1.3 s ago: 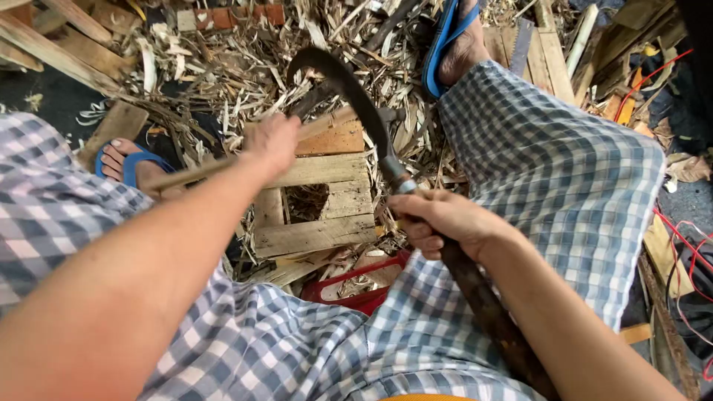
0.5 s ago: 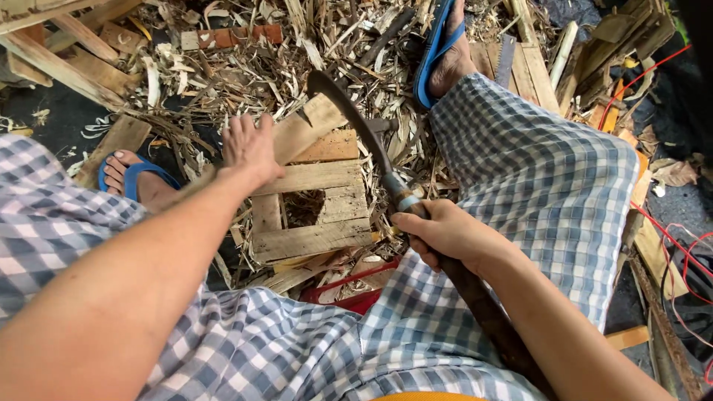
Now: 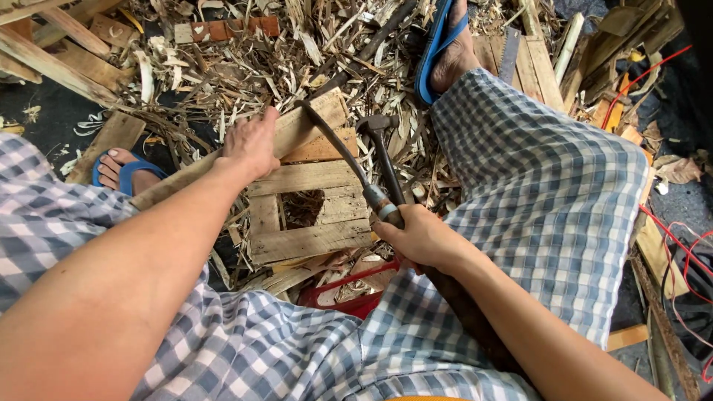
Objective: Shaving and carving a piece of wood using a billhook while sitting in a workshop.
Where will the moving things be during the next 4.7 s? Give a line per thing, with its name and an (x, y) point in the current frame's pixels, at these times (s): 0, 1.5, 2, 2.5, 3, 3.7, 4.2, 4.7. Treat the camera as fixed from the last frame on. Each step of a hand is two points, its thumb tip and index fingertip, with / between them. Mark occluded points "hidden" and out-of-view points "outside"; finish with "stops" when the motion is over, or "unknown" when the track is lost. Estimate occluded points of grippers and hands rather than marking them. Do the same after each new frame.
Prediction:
billhook with long wooden handle: (382, 205) (586, 108) (443, 146) (410, 177) (446, 165) (415, 172) (614, 123) (547, 105)
wooden plank: (245, 154) (247, 38) (230, 7) (240, 44) (260, 26) (258, 45) (273, 35) outside
left hand: (270, 162)/(270, 123) (249, 22)/(243, 6) (239, 73)/(233, 39) (260, 95)/(191, 7) (312, 67)/(255, 47) (258, 71)/(262, 87) (271, 82)/(261, 87) outside
right hand: (380, 227)/(391, 240) (560, 140)/(551, 187) (422, 208)/(440, 227) (391, 226)/(420, 256) (419, 211)/(455, 264) (397, 215)/(420, 244) (433, 189)/(442, 200) (509, 231)/(503, 200)

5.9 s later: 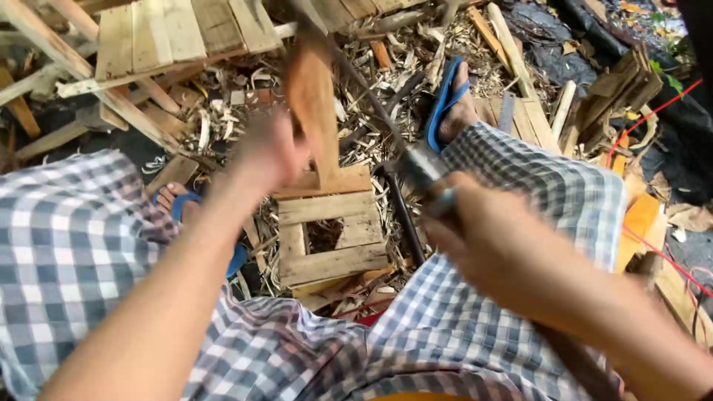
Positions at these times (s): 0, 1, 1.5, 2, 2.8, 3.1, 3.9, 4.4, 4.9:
billhook with long wooden handle: (429, 182) (396, 193) (399, 189) (388, 220) (420, 168) (408, 178) (405, 156) (486, 110) (449, 85)
wooden plank: (315, 114) (291, 123) (292, 121) (281, 139) (305, 108) (308, 105) (306, 99) (314, 101) (296, 51)
left hand: (320, 125)/(303, 151) (301, 153)/(303, 155) (307, 177)/(302, 168) (297, 172)/(278, 180) (300, 143)/(301, 143) (304, 141)/(301, 145) (302, 140)/(298, 146) (312, 140)/(308, 147) (286, 81)/(283, 93)
right hand: (435, 228)/(444, 234) (397, 230)/(408, 246) (397, 229)/(415, 251) (390, 248)/(401, 269) (411, 202)/(425, 228) (402, 207)/(419, 238) (396, 182)/(408, 212) (404, 163)/(416, 193) (425, 167)/(431, 195)

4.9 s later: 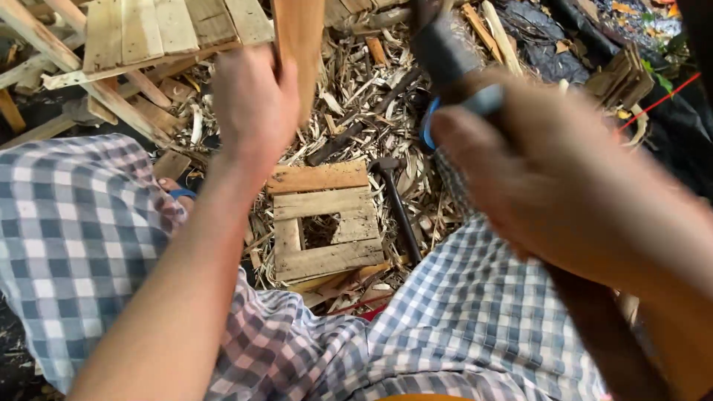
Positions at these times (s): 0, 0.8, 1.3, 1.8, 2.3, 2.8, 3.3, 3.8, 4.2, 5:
billhook with long wooden handle: (459, 72) (406, 169) (403, 190) (407, 180) (387, 183) (407, 174) (398, 192) (476, 89) (429, 155) (427, 149)
wooden plank: (301, 39) (303, 113) (300, 119) (314, 111) (293, 110) (303, 113) (301, 102) (322, 98) (324, 95) (324, 92)
left hand: (290, 69)/(288, 82) (307, 159)/(303, 176) (311, 167)/(310, 181) (320, 170)/(318, 183) (323, 159)/(314, 178) (312, 149)/(300, 171) (311, 141)/(308, 156) (320, 144)/(312, 149) (320, 142)/(314, 150) (317, 136)/(313, 149)
right hand: (432, 155)/(438, 183) (409, 211)/(415, 224) (404, 228)/(414, 239) (409, 218)/(413, 230) (387, 219)/(399, 236) (400, 199)/(413, 226) (399, 222)/(412, 236) (456, 141)/(464, 177) (420, 183)/(424, 208) (418, 184)/(425, 209)

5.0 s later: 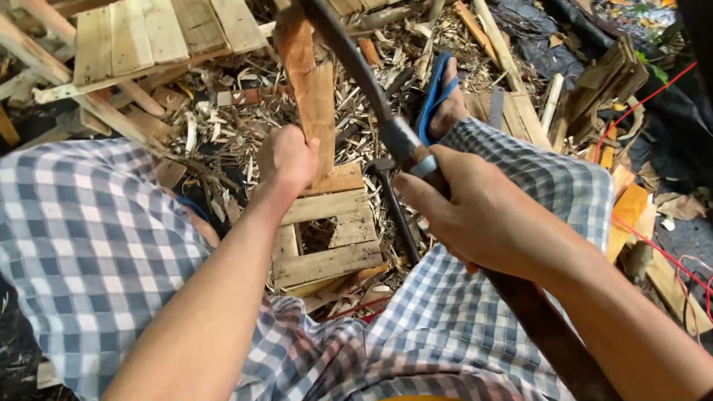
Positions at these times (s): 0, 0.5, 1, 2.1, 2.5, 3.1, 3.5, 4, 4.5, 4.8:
billhook with long wooden handle: (410, 153) (402, 163) (400, 172) (404, 167) (394, 185) (421, 163) (419, 172) (452, 176) (520, 110) (490, 122)
wooden plank: (312, 100) (296, 111) (292, 112) (297, 77) (297, 109) (287, 109) (300, 117) (291, 126) (353, 150) (363, 172)
left hand: (307, 144)/(304, 157) (294, 147)/(290, 166) (294, 149)/(291, 164) (309, 123)/(309, 144) (298, 158)/(294, 173) (316, 163)/(313, 179) (323, 165)/(316, 178) (285, 136)/(275, 120) (358, 145)/(339, 160) (383, 158)/(359, 173)
right hand: (403, 187)/(412, 211) (406, 197)/(411, 222) (400, 208)/(403, 224) (395, 213)/(408, 241) (399, 196)/(411, 234) (410, 189)/(437, 225) (412, 200)/(432, 229) (448, 200)/(455, 228) (488, 131)/(492, 164) (464, 154)/(490, 174)

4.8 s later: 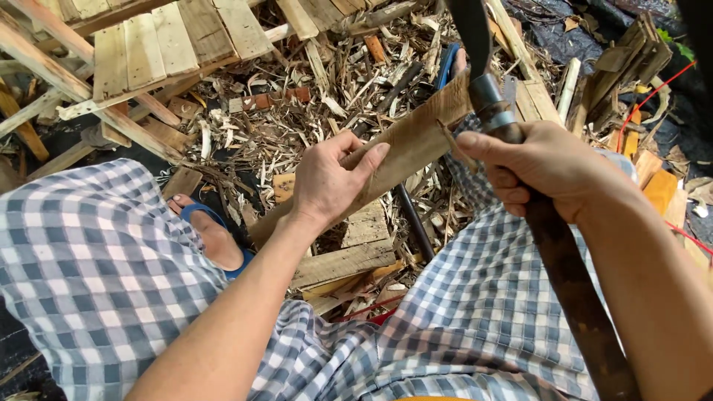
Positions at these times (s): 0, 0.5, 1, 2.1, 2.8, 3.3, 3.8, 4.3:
billhook with long wooden handle: (494, 110) (504, 93) (507, 84) (396, 160) (654, 194) (404, 179) (386, 204) (378, 208)
wooden plank: (368, 167) (383, 161) (317, 134) (286, 104) (299, 108) (312, 113) (291, 121) (288, 124)
left hand: (386, 153)/(364, 168) (379, 148)/(385, 173) (324, 115)/(337, 152) (288, 127)/(278, 118) (299, 138)/(292, 136) (313, 147)/(308, 141) (307, 156)/(308, 161) (305, 154)/(306, 165)
right hand: (468, 144)/(495, 163) (486, 136)/(480, 151) (489, 117)/(473, 131) (392, 190)/(407, 213) (597, 28)/(545, 70) (400, 206)/(415, 231) (380, 242)/(403, 249) (374, 250)/(405, 252)

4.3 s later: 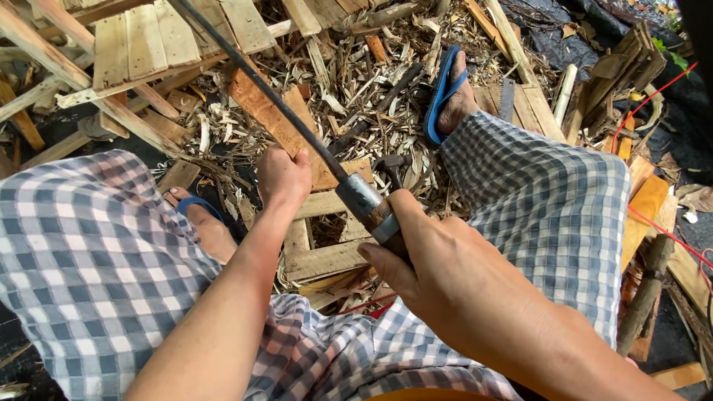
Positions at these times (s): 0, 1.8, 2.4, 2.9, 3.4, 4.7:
billhook with long wooden handle: (371, 212) (434, 184) (434, 138) (416, 145) (523, 94) (697, 255)
wooden plank: (284, 123) (312, 109) (338, 107) (327, 100) (352, 125) (276, 125)
left hand: (300, 154)/(301, 165) (318, 161)/(310, 179) (345, 153)/(341, 168) (342, 152)/(339, 148) (359, 160)/(364, 156) (304, 131)/(292, 135)
right hand: (365, 254)/(397, 258) (432, 224)/(442, 248) (422, 178)/(441, 220) (407, 203)/(422, 221) (506, 121)/(521, 152) (641, 129)/(644, 148)

